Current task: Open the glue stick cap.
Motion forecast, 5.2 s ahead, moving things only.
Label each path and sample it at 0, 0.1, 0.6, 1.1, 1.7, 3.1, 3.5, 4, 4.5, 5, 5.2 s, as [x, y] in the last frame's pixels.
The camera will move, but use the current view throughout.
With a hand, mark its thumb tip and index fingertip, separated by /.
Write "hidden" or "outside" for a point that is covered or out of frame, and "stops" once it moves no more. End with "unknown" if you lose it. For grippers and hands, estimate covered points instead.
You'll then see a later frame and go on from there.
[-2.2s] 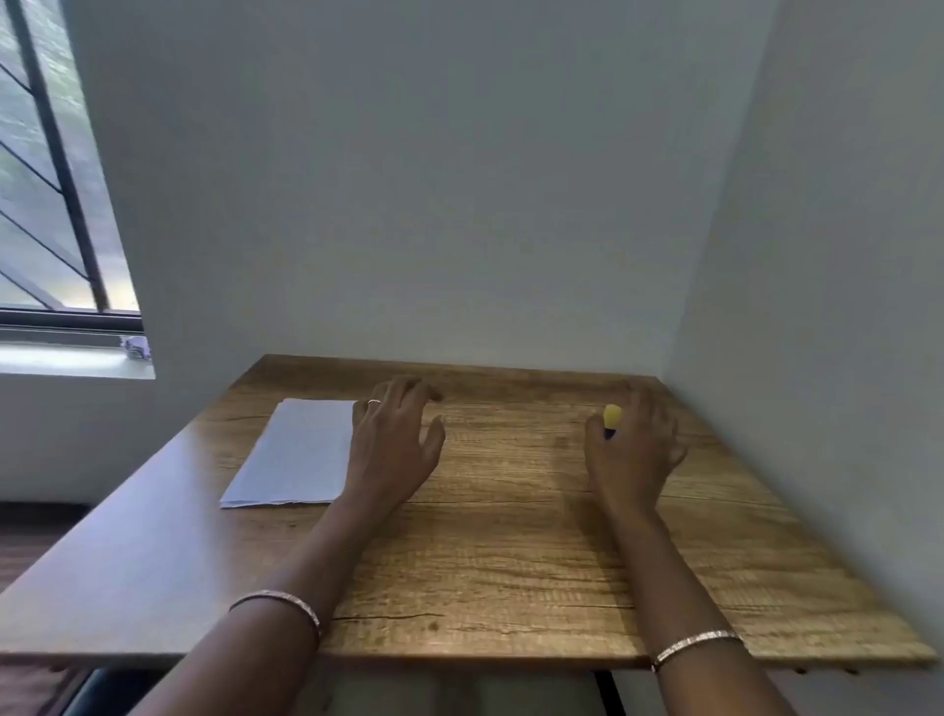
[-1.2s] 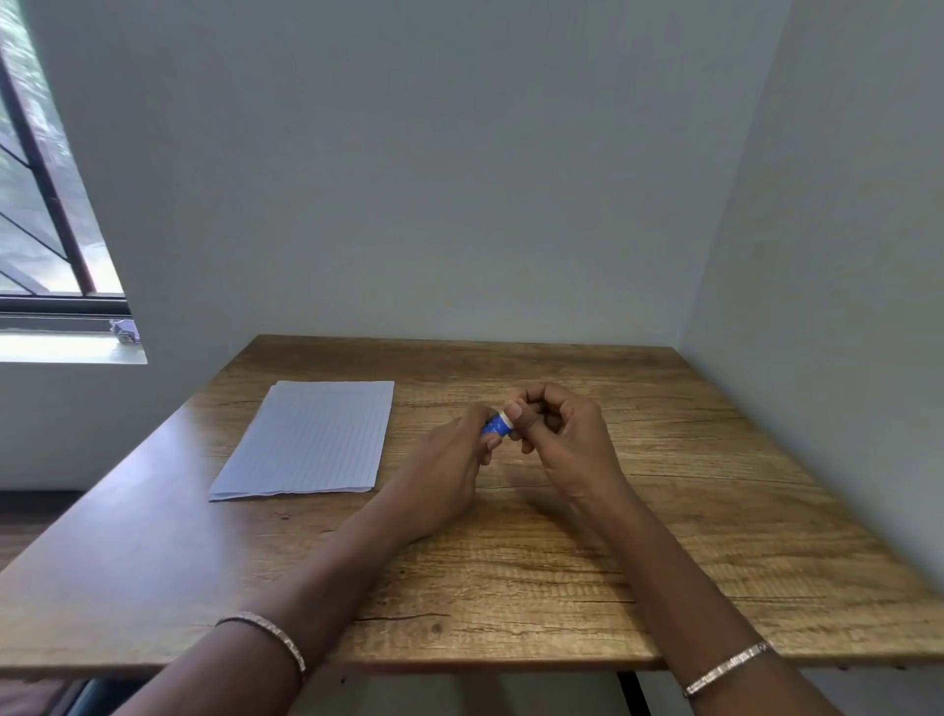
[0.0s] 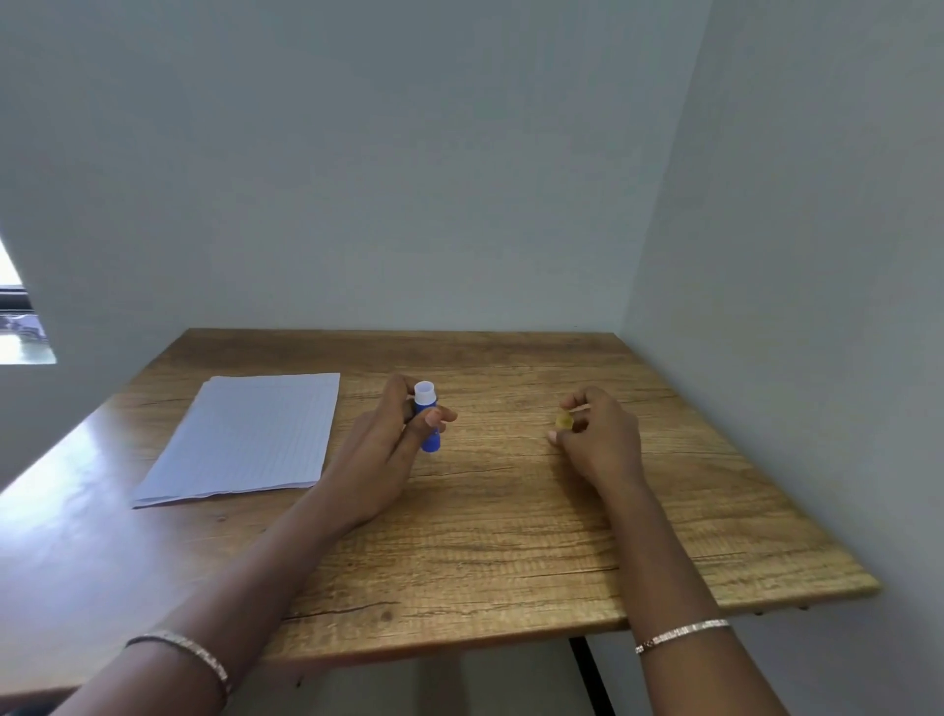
blue glue stick: [428, 416] [427, 415] [428, 407] [430, 401] [430, 399] [431, 393] [423, 393] [424, 397] [424, 397] [451, 374] [458, 375]
left hand: [433, 406]/[431, 403] [430, 402]/[427, 404] [421, 394]/[428, 398] [420, 397]/[427, 394] [422, 395]/[433, 385] [422, 390]/[427, 384] [419, 390]/[422, 389] [421, 384]/[422, 388] [421, 386]/[422, 384] [445, 364]/[451, 365] [452, 362]/[457, 362]
right hand: [546, 435]/[565, 409] [541, 413]/[563, 389] [438, 441]/[456, 417] [451, 414]/[448, 412] [457, 404]/[447, 408] [460, 389]/[437, 412] [451, 407]/[440, 416] [436, 437]/[450, 404] [433, 430]/[443, 406] [480, 378]/[455, 387] [461, 410]/[480, 389]

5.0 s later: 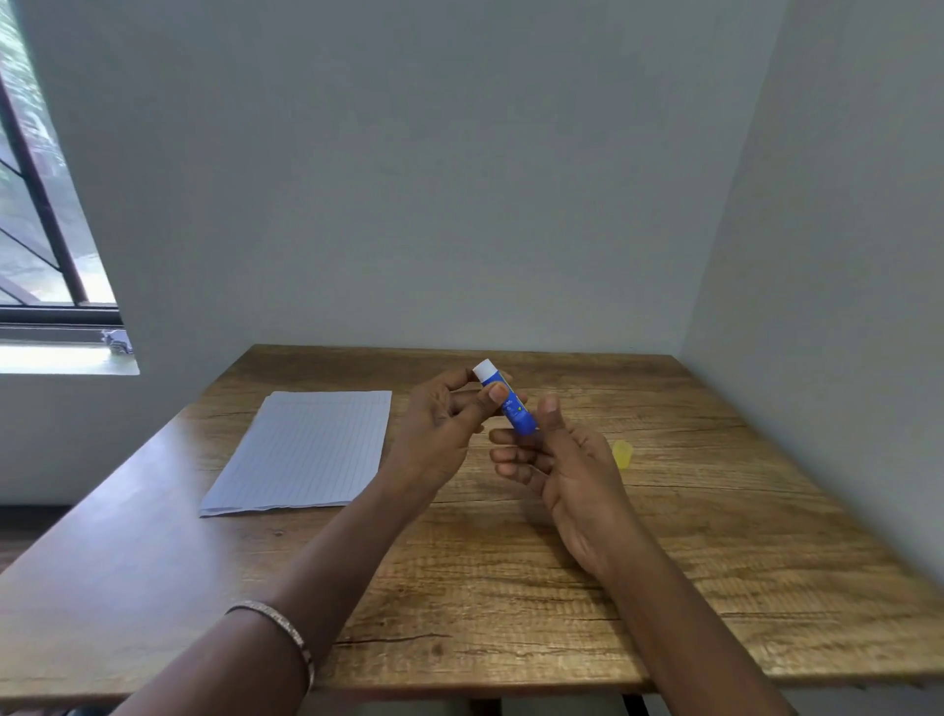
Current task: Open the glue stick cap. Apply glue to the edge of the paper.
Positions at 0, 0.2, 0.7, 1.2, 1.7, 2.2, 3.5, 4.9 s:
blue glue stick: [506, 397] [512, 398] [508, 395] [506, 401] [514, 405] [509, 402] [632, 463] [625, 463]
left hand: [499, 387]/[505, 388] [507, 385]/[511, 385] [507, 384]/[507, 379] [505, 388]/[510, 385] [513, 401]/[518, 393] [509, 400]/[513, 393] [509, 439]/[513, 427] [382, 471]/[356, 473]
right hand: [536, 402]/[508, 410] [515, 435]/[534, 413] [510, 432]/[529, 405] [532, 409]/[515, 411] [546, 406]/[508, 435] [525, 434]/[513, 432] [609, 493]/[618, 473] [366, 455]/[387, 465]

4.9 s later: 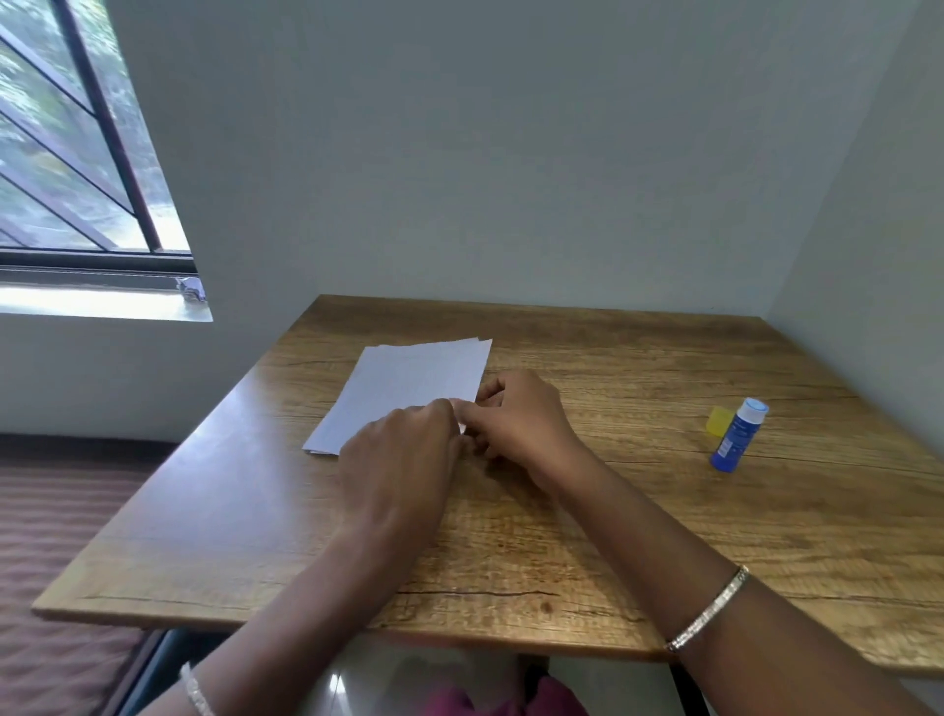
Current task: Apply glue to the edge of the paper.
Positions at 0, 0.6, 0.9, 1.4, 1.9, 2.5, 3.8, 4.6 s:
blue glue stick: [739, 435] [739, 435] [739, 435] [739, 435] [772, 420] [588, 414] [549, 429] [587, 399]
lined paper sheet: [409, 393] [535, 368] [628, 490] [655, 525] [673, 513] [657, 518] stops
left hand: [474, 426]/[445, 426] [484, 399]/[454, 359] [524, 430]/[500, 367] [596, 497]/[574, 441] [625, 493]/[587, 448] [541, 458]/[557, 421] [522, 484]/[570, 393] [522, 487]/[574, 378]
right hand: [453, 409]/[473, 420] [603, 367]/[594, 367] [678, 436]/[671, 435] [785, 415]/[824, 415] [741, 417]/[746, 416] [579, 415]/[570, 420] [535, 430]/[544, 429] [575, 400]/[586, 405]

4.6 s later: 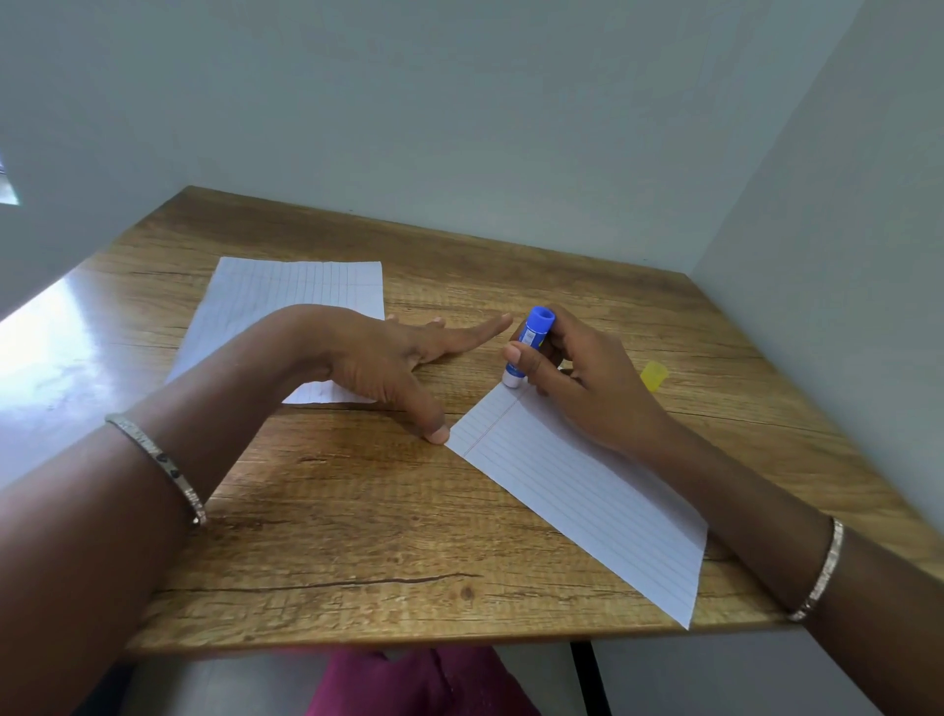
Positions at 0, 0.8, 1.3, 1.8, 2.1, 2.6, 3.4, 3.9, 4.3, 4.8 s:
blue glue stick: [528, 345] [568, 314] [501, 370] [546, 331] [590, 306] [557, 439] [513, 354] [496, 368] [527, 355] [520, 359]
lined paper sheet: [593, 481] [593, 481] [593, 481] [593, 481] [593, 481] [548, 448] [588, 460] stops
left hand: [444, 445]/[513, 319] [445, 445]/[511, 342] [444, 440]/[494, 307] [446, 441]/[499, 306] [446, 444]/[502, 317] [465, 375]/[508, 334] [464, 408]/[487, 327] [468, 410]/[502, 313] stops
right hand: [512, 345]/[523, 351] [555, 306]/[560, 320] [481, 373]/[495, 378] [530, 329]/[541, 337] [576, 307]/[571, 306] [520, 498]/[529, 435] [497, 349]/[493, 368] [477, 367]/[489, 381] [512, 353]/[517, 371] [503, 355]/[517, 369]

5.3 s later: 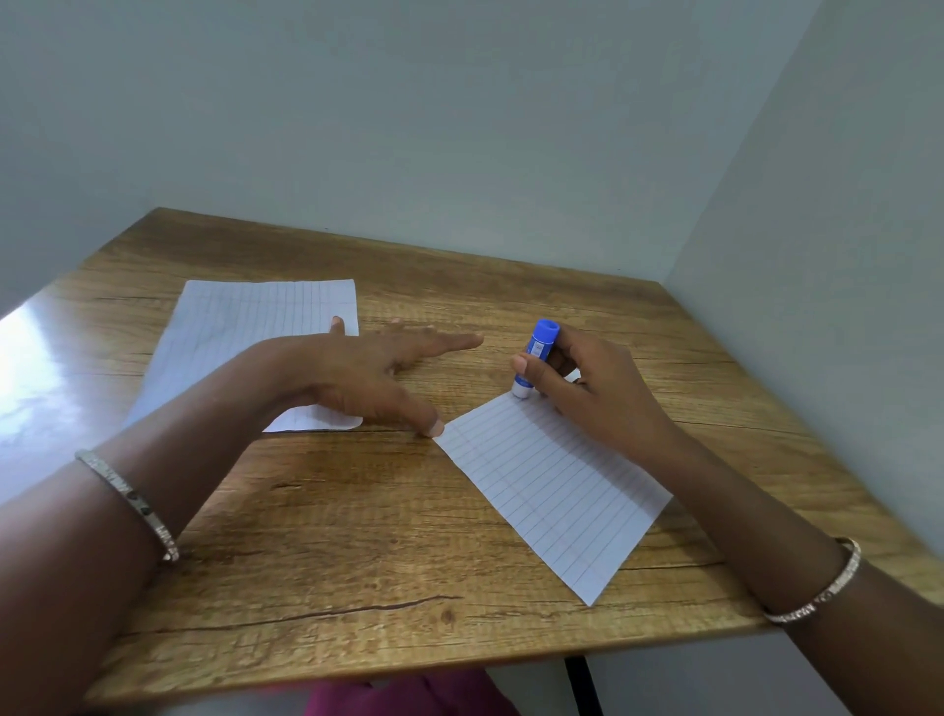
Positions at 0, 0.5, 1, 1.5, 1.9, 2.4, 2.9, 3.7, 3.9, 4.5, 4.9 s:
blue glue stick: [535, 357] [558, 345] [569, 342] [593, 326] [566, 404] [552, 369] [509, 353] [476, 371] [498, 361] [541, 340] [553, 341]
lined paper sheet: [563, 474] [563, 474] [563, 474] [563, 474] [553, 468] [573, 497] [574, 484] stops
left hand: [444, 428]/[479, 334] [445, 428]/[483, 336] [444, 429]/[485, 338] [444, 429]/[486, 335] [437, 417]/[500, 379] [454, 392]/[473, 336] [441, 398]/[455, 338] [441, 409]/[456, 333] [444, 410]/[464, 336] [445, 411]/[486, 354] [446, 413]/[496, 373]
right hand: [520, 354]/[529, 369] [544, 340]/[553, 353] [553, 338]/[564, 351] [582, 325]/[585, 331] [554, 408]/[543, 387] [543, 377]/[522, 378] [490, 347]/[481, 364] [456, 368]/[473, 380] [481, 359]/[497, 374] [520, 340]/[531, 357] [534, 333]/[547, 349]

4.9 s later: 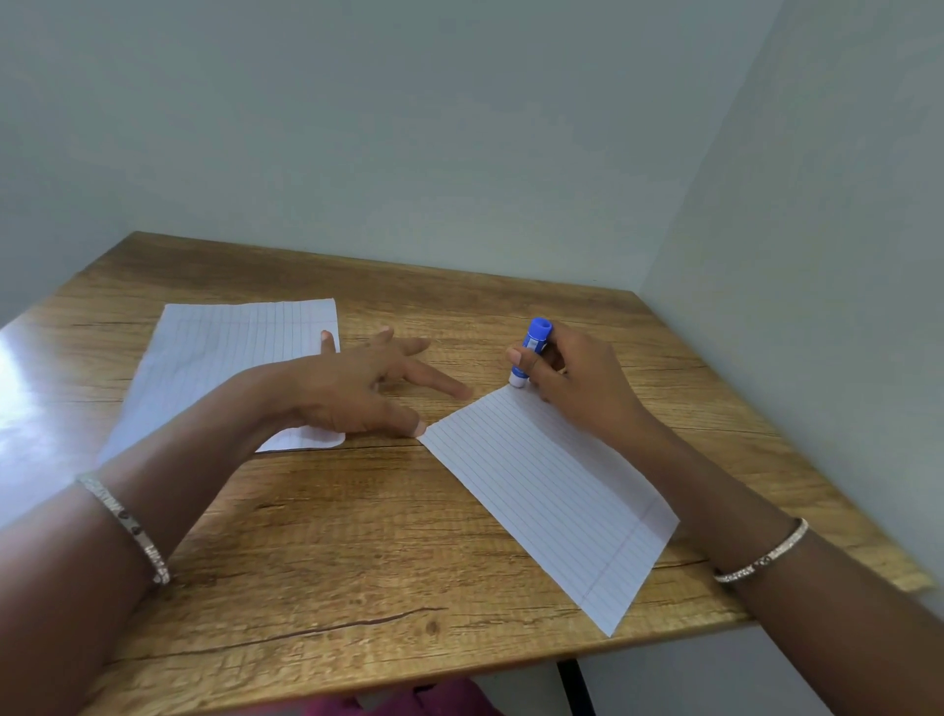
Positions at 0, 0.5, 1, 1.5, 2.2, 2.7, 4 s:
blue glue stick: [531, 353] [568, 334] [496, 424] [495, 361] [442, 387] [474, 368] [535, 346]
lined paper sheet: [553, 490] [553, 490] [517, 484] [540, 467] stops
left hand: [428, 427]/[475, 386] [428, 428]/[473, 385] [426, 380]/[453, 341] [424, 423]/[446, 347] [429, 422]/[449, 347] [422, 420]/[455, 351] [427, 425]/[475, 390]
right hand: [512, 346]/[526, 361] [548, 335]/[547, 334] [487, 434]/[469, 422] [488, 344]/[467, 358] [420, 380]/[437, 401] [453, 360]/[471, 381] [514, 342]/[527, 360]

